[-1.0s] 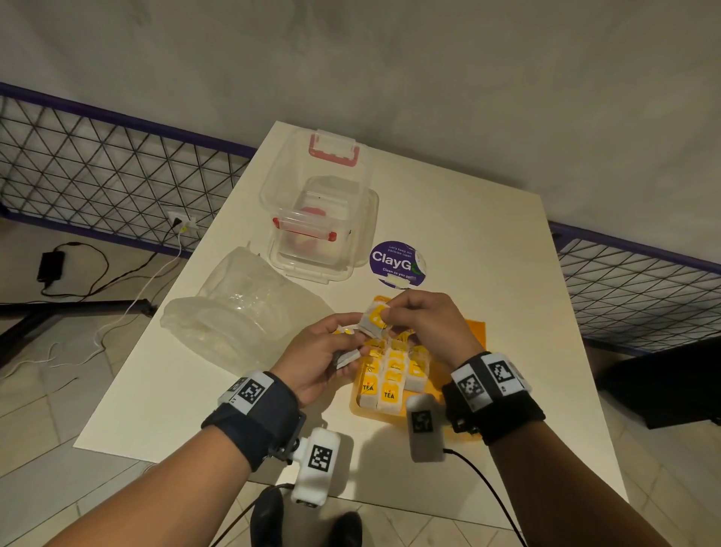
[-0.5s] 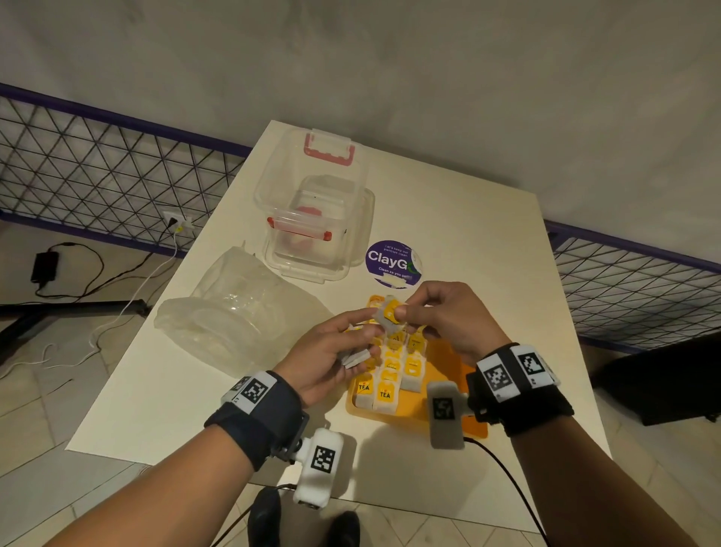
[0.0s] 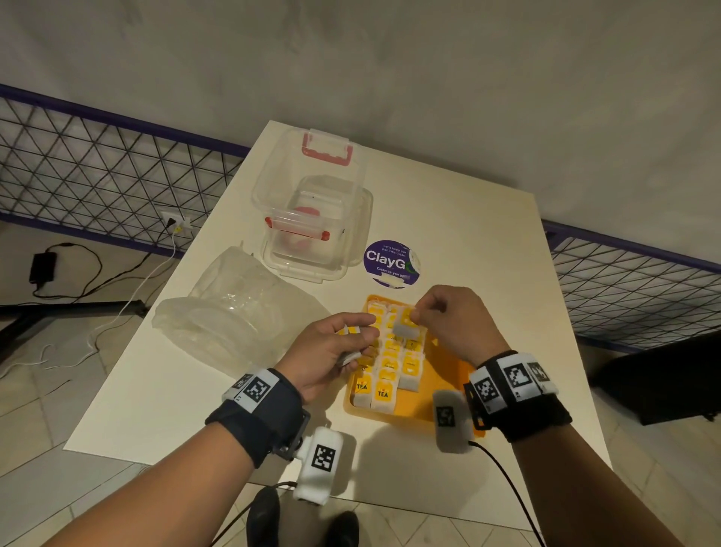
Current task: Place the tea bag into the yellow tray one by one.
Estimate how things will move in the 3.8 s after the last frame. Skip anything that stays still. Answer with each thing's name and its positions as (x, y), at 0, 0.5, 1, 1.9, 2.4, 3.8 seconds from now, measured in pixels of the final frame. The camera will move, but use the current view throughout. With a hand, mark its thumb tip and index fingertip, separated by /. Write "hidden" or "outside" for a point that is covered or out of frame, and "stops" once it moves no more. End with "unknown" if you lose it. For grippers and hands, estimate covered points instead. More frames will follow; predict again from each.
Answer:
white tea bag with yellow tag: (407, 326) (410, 387) (408, 379) (410, 378) hidden hidden
white tea bag with yellow tag: (350, 356) (349, 363) (347, 358) (382, 327) (415, 388) hidden
white tea bag with yellow tag: hidden hidden (332, 356) (323, 343) (331, 350) (345, 332)
left hand: (375, 334)/(376, 320) (371, 341)/(374, 330) (350, 331)/(365, 329) (332, 319)/(354, 320) (337, 327)/(363, 323) (346, 333)/(347, 319)
right hand: (414, 312)/(415, 319) (416, 377)/(419, 379) (410, 366)/(420, 364) (386, 318)/(392, 320) (421, 376)/(425, 376) (347, 343)/(344, 321)

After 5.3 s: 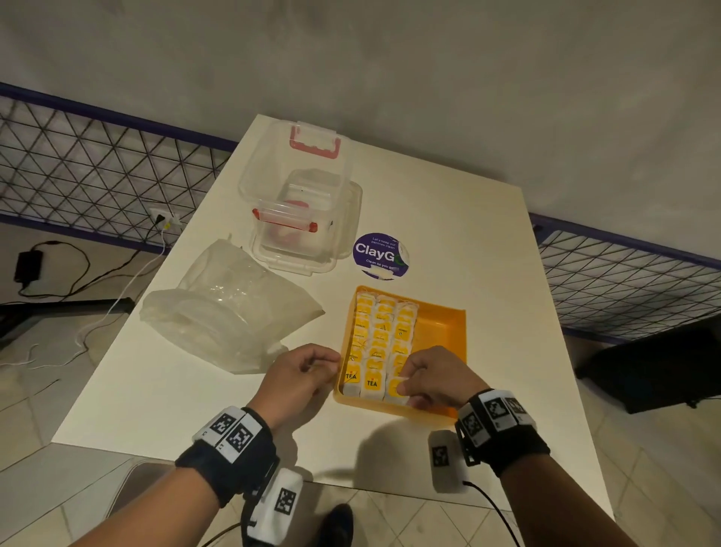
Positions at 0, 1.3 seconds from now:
left hand: (332, 366)/(340, 359) (299, 367)/(307, 353)
right hand: (402, 394)/(406, 384) (369, 336)/(381, 339)

